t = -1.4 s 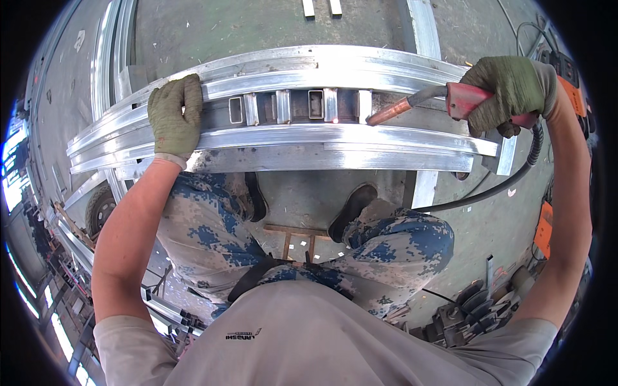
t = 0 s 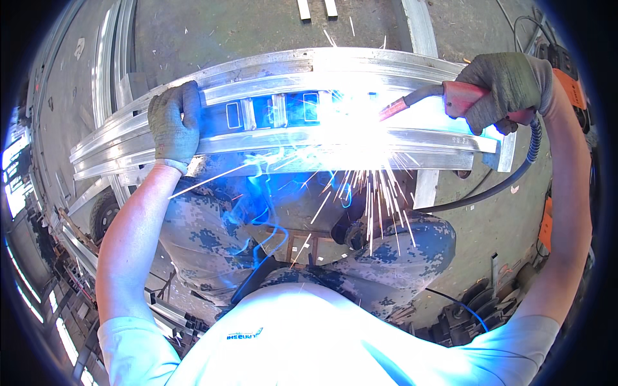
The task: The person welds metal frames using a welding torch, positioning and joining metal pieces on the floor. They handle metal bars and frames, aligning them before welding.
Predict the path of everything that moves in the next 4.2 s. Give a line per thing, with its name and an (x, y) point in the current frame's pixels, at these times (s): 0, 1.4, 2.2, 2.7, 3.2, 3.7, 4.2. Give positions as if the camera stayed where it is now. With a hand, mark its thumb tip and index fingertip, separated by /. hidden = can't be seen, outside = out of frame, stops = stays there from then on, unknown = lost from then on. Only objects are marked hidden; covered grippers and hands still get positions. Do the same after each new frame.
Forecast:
red welding torch: (462, 98) (467, 213) (383, 174) (529, 300) (487, 276) (427, 243) (390, 170)
green work glove: (175, 123) (222, 94) (278, 181) (275, 182) (273, 178) (263, 191) (266, 194)
left hand: (193, 95)/(193, 85) (231, 71)/(219, 51) (302, 187)/(301, 170) (302, 188)/(302, 172) (302, 183)/(302, 171) (291, 194)/(287, 186) (294, 199)/(293, 187)
right hand: (473, 125)/(470, 110) (481, 157)/(478, 150) (386, 146)/(383, 143) (532, 229)/(533, 229) unknown

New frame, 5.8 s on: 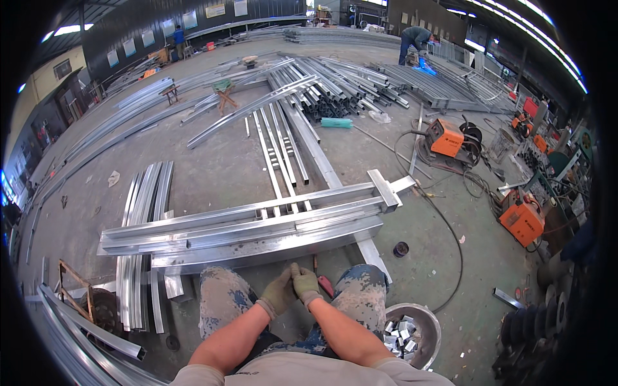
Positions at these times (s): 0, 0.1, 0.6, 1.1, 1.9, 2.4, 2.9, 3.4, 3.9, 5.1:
green work glove: (278, 292) (281, 294) (285, 299) (271, 299) (284, 301) (283, 300) (283, 298) (283, 294) (279, 303) (277, 308)
left hand: (288, 270)/(298, 269) (291, 273)/(300, 270) (305, 284)/(307, 276) (287, 294)/(287, 277) (297, 294)/(296, 281) (298, 286)/(305, 282) (272, 297)/(278, 295) (200, 342)/(201, 339) (210, 374)/(209, 376) (224, 367)/(223, 371)
right hand: (291, 263)/(290, 273) (293, 263)/(293, 274) (299, 262)/(298, 274) (279, 273)/(273, 277) (293, 271)/(288, 279) (296, 269)/(295, 276) (304, 265)/(305, 275) (292, 262)/(289, 273) (290, 266)/(290, 278) (286, 270)/(288, 281)

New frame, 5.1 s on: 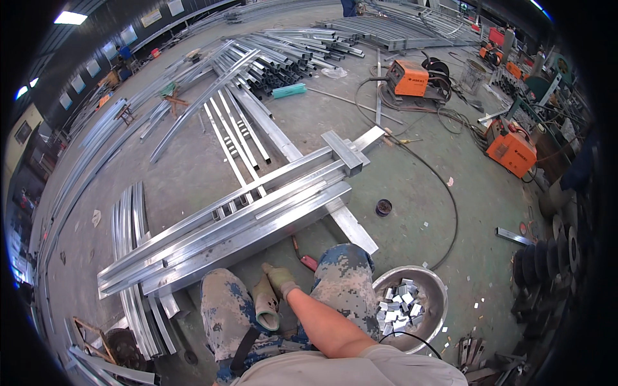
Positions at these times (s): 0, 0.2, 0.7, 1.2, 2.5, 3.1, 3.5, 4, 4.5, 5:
smartphone: hidden hidden hidden hidden hidden (182, 357) (181, 326) (186, 325) (225, 371) outside
green work glove: (266, 302) (265, 303) (265, 308) (265, 308) (264, 309) (281, 307) (291, 301) stops
left hand: (236, 372)/(237, 375) (237, 372)/(238, 375) (238, 373)/(239, 375) (237, 371)/(237, 374) (225, 378)/(225, 381) (183, 369)/(185, 367) (163, 338)/(200, 317) (165, 338)/(205, 316) (233, 380)/(229, 372) outside/(240, 382)
right hand: (262, 263)/(270, 271) (261, 264)/(270, 271) (256, 271)/(267, 274) (258, 271)/(267, 274) (256, 274)/(261, 278) (271, 274)/(270, 270) (274, 263)/(275, 270) (269, 263)/(273, 272) stops

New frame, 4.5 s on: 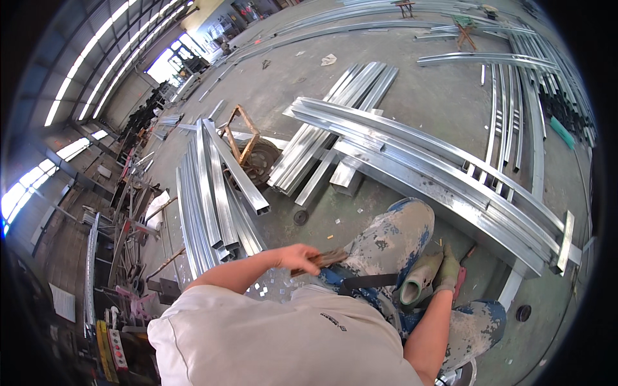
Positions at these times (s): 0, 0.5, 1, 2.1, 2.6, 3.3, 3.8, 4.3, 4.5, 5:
smartphone: (321, 262) (301, 287) (305, 285) (308, 289) (311, 284) (309, 277) hidden hidden hidden hidden
green work glove: (420, 277) (421, 278) (422, 276) (420, 281) (415, 279) (411, 280) (408, 279) (409, 273) (407, 263) (427, 266)
left hand: (316, 275)/(321, 264) (304, 295)/(314, 278) (317, 287)/(324, 277) (329, 273)/(331, 267) (319, 270)/(323, 264) (317, 270)/(324, 258) (319, 280)/(327, 266) (335, 247)/(337, 239) (393, 257)/(401, 237) (422, 260)/(431, 253)
right hand: (448, 244)/(438, 246) (446, 241)/(436, 246) (447, 242)/(437, 246) (447, 247)/(441, 249) (443, 245)/(438, 250) (442, 245)/(436, 255) (438, 247)/(434, 256) (445, 243)/(438, 250) (449, 241)/(437, 244) (459, 256)/(444, 256)

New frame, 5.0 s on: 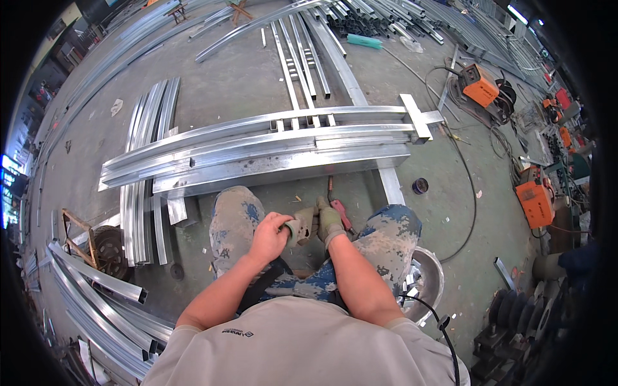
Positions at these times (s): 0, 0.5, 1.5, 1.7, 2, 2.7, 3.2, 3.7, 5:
green work glove: (300, 227) (288, 229) (297, 227) (302, 218) (300, 220) (314, 230) (325, 237) (317, 224) (308, 232)
left hand: (290, 229)/(292, 217) (283, 224)/(288, 220) (292, 217)/(291, 216) (299, 221)/(295, 212) (294, 209)/(289, 200) (303, 224)/(304, 208) (326, 230)/(320, 220) (307, 243)/(306, 234) (311, 206)/(313, 214)
right hand: (320, 197)/(308, 207) (293, 209)/(294, 217) (301, 227)/(301, 228) (311, 214)/(308, 213) (303, 219)/(298, 223) (308, 227)/(309, 227) (322, 237)/(318, 229) (315, 221)/(315, 221) (296, 239)/(298, 241)

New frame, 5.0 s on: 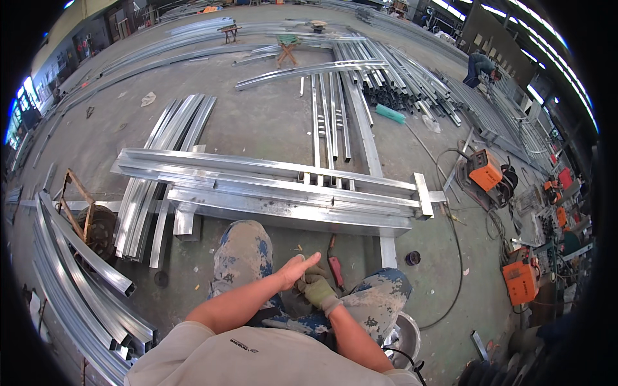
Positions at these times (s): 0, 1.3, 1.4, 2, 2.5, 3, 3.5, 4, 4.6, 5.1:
green work glove: (307, 279) (298, 291) (297, 290) (306, 263) (317, 238) (326, 254) (310, 249) (305, 266) (295, 302) (292, 306)
left hand: (316, 256)/(314, 264) (289, 287)/(290, 287) (290, 287)/(290, 286) (318, 266)/(323, 254) (331, 225)/(327, 214) (341, 257)/(350, 255) (325, 249)/(322, 245) (323, 265)/(323, 266) (296, 313)/(306, 305) (300, 312)/(311, 306)
right hand: (294, 282)/(295, 285) (293, 290)/(295, 291) (292, 288)/(294, 289) (301, 279)/(305, 275) (309, 270)/(315, 265) (301, 283)/(305, 288) (305, 266)/(306, 273) (303, 275)/(305, 283) (290, 287)/(299, 287) (289, 293)/(292, 291)

